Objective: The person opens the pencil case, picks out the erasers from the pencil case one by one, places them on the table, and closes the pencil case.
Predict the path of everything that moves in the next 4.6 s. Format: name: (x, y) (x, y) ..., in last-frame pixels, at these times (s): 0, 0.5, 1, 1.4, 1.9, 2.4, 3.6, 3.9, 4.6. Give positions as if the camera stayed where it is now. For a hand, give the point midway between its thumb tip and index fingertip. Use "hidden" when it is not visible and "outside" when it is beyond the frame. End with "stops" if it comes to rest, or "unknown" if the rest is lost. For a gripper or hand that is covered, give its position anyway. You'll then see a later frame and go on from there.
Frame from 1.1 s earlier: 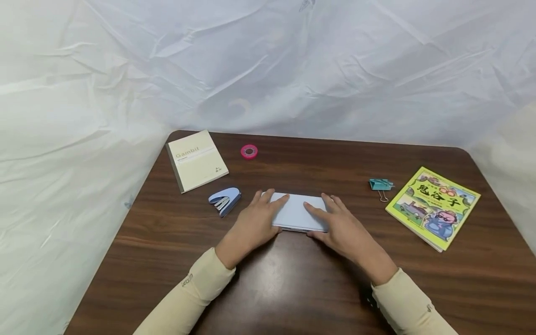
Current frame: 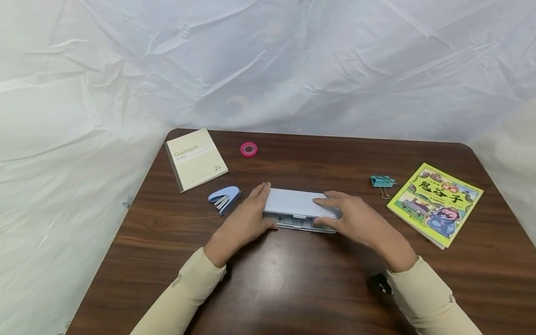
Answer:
light blue pencil case: (301, 208) (298, 209) (299, 199) stops
pale green eraser: hidden (324, 203) (324, 203) (324, 203) (324, 203) (324, 203) (323, 203) (322, 203) (350, 189)
right hand: (316, 212) (329, 198) (335, 174) (334, 184) (331, 189) (329, 193) (325, 205) (325, 204) (354, 191)

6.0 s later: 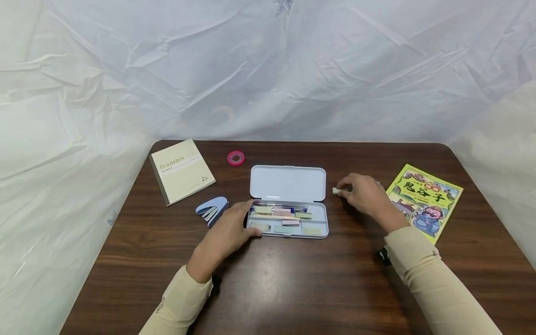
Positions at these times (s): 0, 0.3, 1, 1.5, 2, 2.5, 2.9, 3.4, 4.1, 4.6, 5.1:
pale green eraser: (303, 215) (303, 215) (303, 215) (303, 215) (303, 215) (320, 202) (355, 198) stops
right hand: (341, 192) (341, 192) (327, 199) (310, 216) (309, 217) (330, 205) (363, 201) stops

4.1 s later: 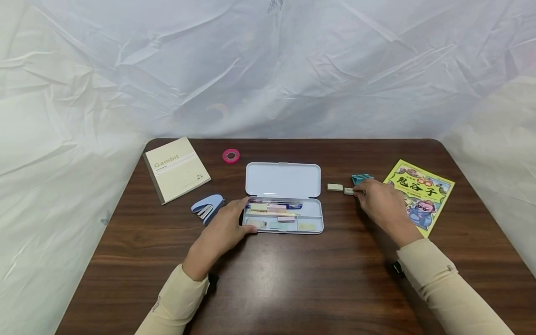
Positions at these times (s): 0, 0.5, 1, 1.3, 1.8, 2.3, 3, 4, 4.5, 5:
pale green eraser: (307, 226) (307, 226) (307, 226) (307, 226) (307, 226) (307, 226) (306, 226) (306, 226) (308, 221) (327, 207)
right hand: (358, 193) (358, 193) (358, 194) (358, 193) (340, 196) (314, 221) (311, 226) (311, 228) (313, 225) (331, 211)

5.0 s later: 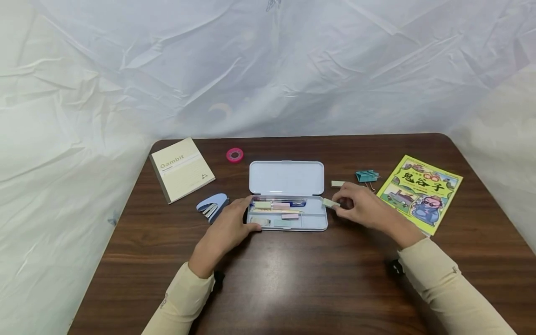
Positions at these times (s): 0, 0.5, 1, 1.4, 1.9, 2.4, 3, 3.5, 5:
pale green eraser: (331, 204) (338, 195) stops
pink eraser: (281, 206) (281, 206) (281, 206) (281, 206) (281, 206) (281, 206) (281, 206) (300, 199) (358, 200)
right hand: (335, 208) (343, 198) (343, 197) (341, 195) (315, 203) (292, 207) (290, 207) (309, 198) (368, 199)

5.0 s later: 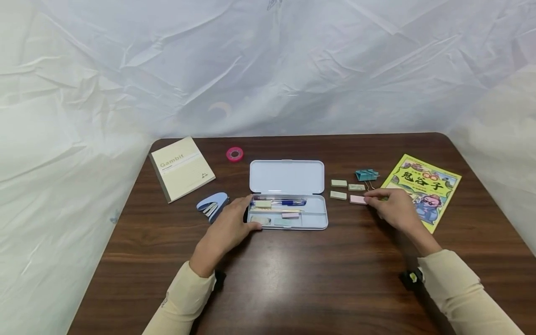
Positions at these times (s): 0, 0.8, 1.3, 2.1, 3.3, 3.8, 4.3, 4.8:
pink eraser: (290, 215) (290, 215) (290, 215) (290, 215) (299, 208) (333, 205) (336, 210) (337, 208)
right hand: (368, 198) (357, 196) (320, 209) (297, 217) (306, 212) (338, 207) (343, 210) (343, 208)

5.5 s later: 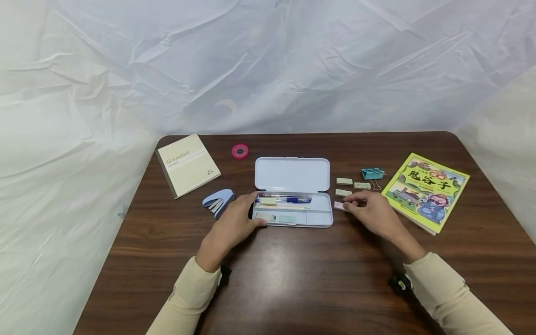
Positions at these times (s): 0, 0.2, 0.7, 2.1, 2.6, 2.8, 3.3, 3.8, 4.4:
pale green eraser: (268, 201) (268, 201) (268, 201) (268, 200) (289, 199) (305, 200) (349, 209) (363, 210) (361, 209)
right hand: (347, 205) (341, 202) (307, 202) (271, 201) (294, 201) (310, 203) (356, 212) (371, 213) (368, 212)

